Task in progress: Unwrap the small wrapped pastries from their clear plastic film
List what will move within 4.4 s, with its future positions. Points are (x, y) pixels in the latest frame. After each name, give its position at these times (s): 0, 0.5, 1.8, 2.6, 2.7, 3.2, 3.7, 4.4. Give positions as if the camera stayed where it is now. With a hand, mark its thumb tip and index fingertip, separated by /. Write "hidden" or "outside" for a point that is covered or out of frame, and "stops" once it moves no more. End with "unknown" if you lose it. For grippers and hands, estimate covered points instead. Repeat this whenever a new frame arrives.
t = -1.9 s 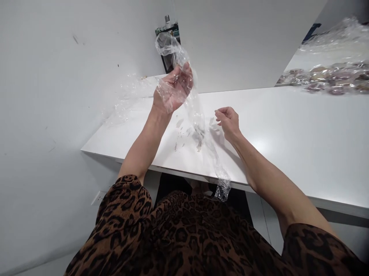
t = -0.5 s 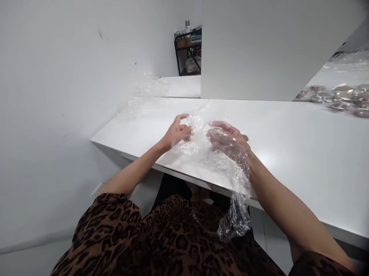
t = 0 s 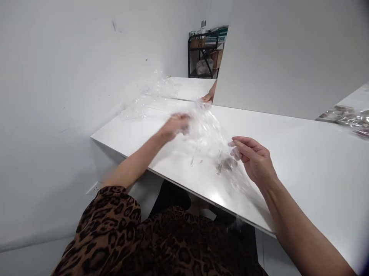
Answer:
clear plastic film: (210, 142) (147, 104) stops
clear plastic film: hidden (206, 105) (209, 114) (220, 124) (220, 122) (216, 147) (221, 164) (220, 178)
small purplish pastry: hidden (206, 105) (209, 114) (211, 130) (211, 130) (229, 145) (236, 146) (236, 146)
left hand: (194, 118)/(188, 119) (189, 107)/(180, 101) (206, 110)/(206, 108) (206, 120)/(208, 113) (206, 121)/(209, 113) (205, 135)/(201, 146) (230, 169)/(231, 153) (218, 153)/(216, 150)
right hand: (235, 143)/(233, 141) (236, 145)/(246, 141) (268, 150)/(267, 144) (229, 137)/(239, 130) (228, 137)/(236, 132) (261, 133)/(265, 136) unknown

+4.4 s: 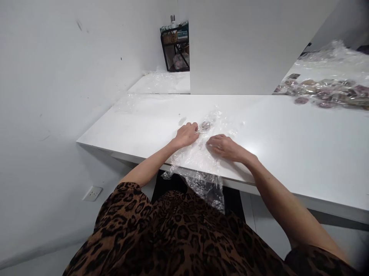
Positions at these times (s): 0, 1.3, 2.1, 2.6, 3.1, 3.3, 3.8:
clear plastic film: (202, 153) (200, 150) (193, 116) (181, 128) (167, 141) (171, 146) (155, 133)
left hand: (198, 133)/(196, 132) (175, 108)/(174, 110) (195, 10)/(193, 24) unknown
right hand: (212, 143)/(207, 144) (235, 153)/(233, 150) (233, 150)/(232, 146) (193, 144)/(216, 110) (165, 125)/(167, 128) (164, 136)/(165, 139) (200, 139)/(202, 130)

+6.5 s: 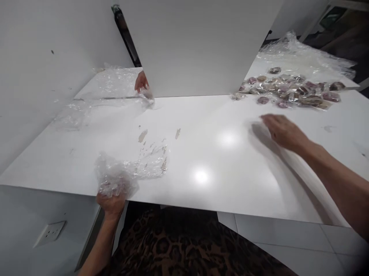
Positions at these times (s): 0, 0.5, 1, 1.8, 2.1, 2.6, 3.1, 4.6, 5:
clear plastic film: hidden (107, 133) (100, 120) (92, 101) stops
clear plastic film: (147, 98) (147, 98) (147, 98) (174, 137) (172, 141) (170, 147) (185, 155) (156, 171) (159, 180)
small round golden pastry: hidden hidden hidden hidden hidden hidden (181, 142) (165, 153) (163, 161)
small round dark pastry: hidden (145, 103) (145, 103) (170, 140) (167, 153) (163, 158) (179, 160) (153, 185) (143, 200)
right hand: (271, 123)/(262, 115) (198, 152)/(189, 140) (165, 167)/(152, 159) (176, 144)/(181, 135) (174, 150)/(182, 149) (178, 146)/(184, 143) (187, 139)/(190, 136) (169, 178)/(173, 171) (181, 174)/(187, 174)

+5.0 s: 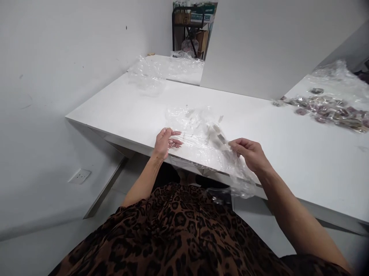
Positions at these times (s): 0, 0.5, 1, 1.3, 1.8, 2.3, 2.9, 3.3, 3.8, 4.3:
clear plastic film: (205, 146) (205, 141) (214, 144) (204, 143) (227, 97) (209, 91) (178, 137) (180, 124) (162, 102) (169, 111)
small round dark pastry: (221, 139) (225, 136) (224, 136) (224, 136) (224, 136) (224, 136) (224, 136) (224, 136) (222, 125) (231, 117)
left hand: (173, 125)/(173, 133) (164, 123)/(165, 134) (172, 131)/(161, 133) (180, 109)/(176, 105) (254, 10)/outside outside (170, 122)/(170, 101) (167, 121)/(164, 125) (153, 101)/(151, 106) (158, 108)/(157, 113)
right hand: (230, 143)/(231, 146) (221, 139)/(227, 134) (253, 137)/(256, 136) (251, 125)/(247, 124) (251, 129)/(248, 129) (242, 130)/(238, 127) (175, 133)/(170, 134) (198, 132)/(197, 128) (220, 126)/(222, 122) (224, 116)/(226, 113)

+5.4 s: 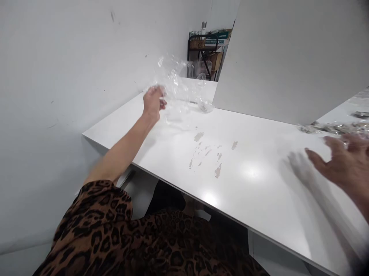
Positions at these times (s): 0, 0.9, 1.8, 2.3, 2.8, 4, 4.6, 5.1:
clear plastic film: (173, 88) (162, 91) stops
clear plastic film: (206, 106) hidden (225, 155) (232, 165) (222, 168) (231, 157) (216, 113) (164, 146)
small round golden pastry: (206, 107) hidden (225, 157) (232, 166) (224, 161) (244, 171) (237, 169) (226, 163)

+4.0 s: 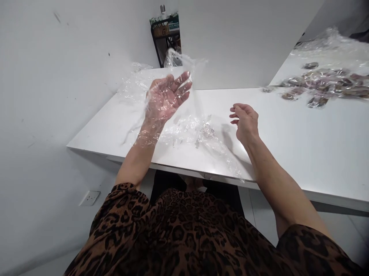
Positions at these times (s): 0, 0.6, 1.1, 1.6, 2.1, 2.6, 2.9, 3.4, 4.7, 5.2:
clear plastic film: (182, 119) (160, 87) (130, 122) (121, 147) (122, 157) (130, 162) (136, 157) (133, 160) (125, 75) (134, 87)
small round golden pastry: (205, 132) (202, 134) (200, 135) (223, 131) (222, 130) (259, 111) hidden hidden hidden hidden
small round pastry: hidden hidden hidden (237, 140) (226, 133) (260, 115) hidden hidden hidden hidden
left hand: (166, 79)/(179, 78) (33, 42)/outside (54, 96)/(55, 89) (68, 136)/(80, 135) (66, 165)/(85, 159) (81, 165)/(97, 160) (92, 165)/(105, 162) (91, 158)/(115, 159) (101, 74)/(106, 79) (176, 89)/(166, 74)

